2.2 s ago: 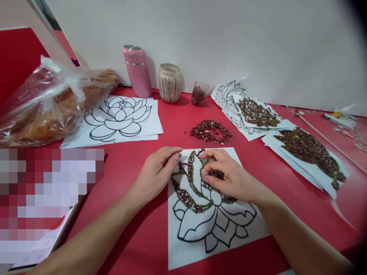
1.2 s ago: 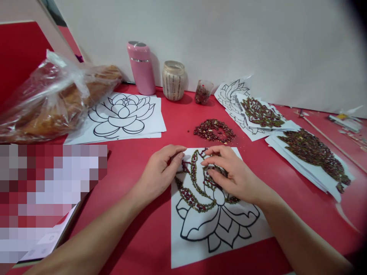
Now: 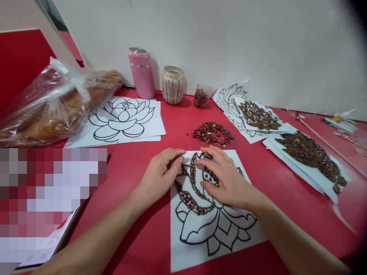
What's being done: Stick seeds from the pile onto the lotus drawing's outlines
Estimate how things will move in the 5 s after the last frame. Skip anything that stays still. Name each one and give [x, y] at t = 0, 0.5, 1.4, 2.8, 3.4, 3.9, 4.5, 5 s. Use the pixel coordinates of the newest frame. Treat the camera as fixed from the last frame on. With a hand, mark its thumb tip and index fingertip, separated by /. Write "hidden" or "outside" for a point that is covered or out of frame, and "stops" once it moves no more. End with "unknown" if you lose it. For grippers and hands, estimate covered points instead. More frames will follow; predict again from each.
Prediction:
right hand: [206, 182]/[197, 166] [216, 165]/[208, 156] [215, 142]/[213, 143] [208, 189]/[207, 194] [213, 181]/[205, 179] [210, 189]/[202, 182] [213, 177]/[207, 171] [211, 188]/[207, 191]

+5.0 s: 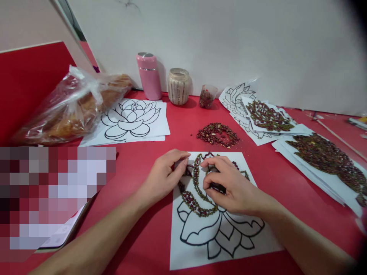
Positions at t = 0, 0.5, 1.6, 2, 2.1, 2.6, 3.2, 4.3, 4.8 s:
right hand: [212, 189]/[208, 192] [211, 190]/[208, 192] [211, 190]/[209, 189] [214, 186]/[208, 186] [213, 188]/[208, 189] [212, 190]/[209, 193] [217, 171]/[213, 168] [213, 190]/[211, 193] [213, 187]/[208, 185]

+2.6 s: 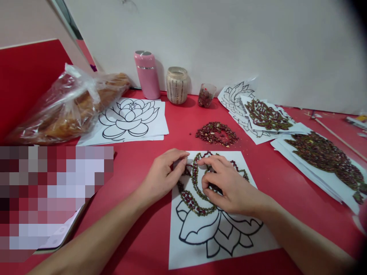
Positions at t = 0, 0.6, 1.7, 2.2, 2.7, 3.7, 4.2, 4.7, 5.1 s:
right hand: [211, 189]/[208, 193] [216, 170]/[212, 167] [212, 189]/[210, 193] [212, 186]/[207, 184] [211, 185]/[200, 175] [238, 139]/[234, 135] [225, 142]/[225, 146] [226, 150]/[225, 153] [209, 191]/[209, 195]

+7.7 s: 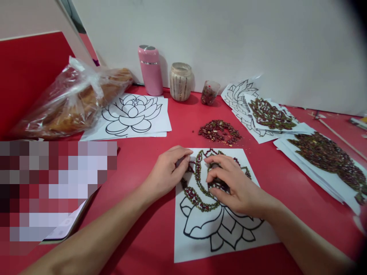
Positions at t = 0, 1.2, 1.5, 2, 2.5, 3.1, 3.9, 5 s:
left hand: [190, 158]/[196, 157] [192, 160]/[196, 157] [191, 152]/[193, 153] [190, 148]/[191, 152] [189, 151]/[192, 153] [190, 153]/[193, 156] stops
right hand: [216, 188]/[211, 185] [258, 178]/[253, 160] [255, 180]/[250, 164] [255, 151]/[247, 144] [221, 140]/[221, 143] [229, 134]/[226, 136] [236, 184]/[235, 187] [237, 193]/[236, 200]

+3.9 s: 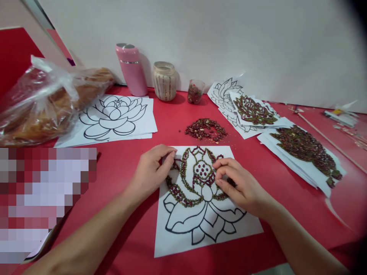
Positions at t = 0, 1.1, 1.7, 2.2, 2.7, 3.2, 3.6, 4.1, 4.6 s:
right hand: [220, 181]/[219, 184] [222, 189]/[221, 196] [225, 188]/[223, 192] [221, 188]/[221, 196] [224, 184]/[223, 190] [220, 188]/[218, 193] [221, 188]/[215, 195] [225, 183]/[218, 182] [221, 188]/[220, 183]

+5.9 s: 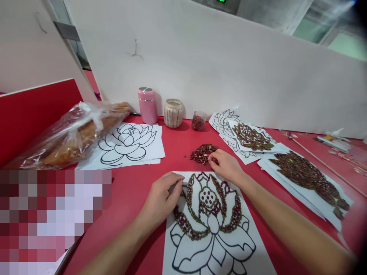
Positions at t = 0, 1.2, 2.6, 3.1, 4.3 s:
right hand: [212, 161]/[211, 163] [230, 222]/[229, 228] [226, 219]/[222, 214] [230, 191]/[224, 188] [209, 159]/[207, 160]

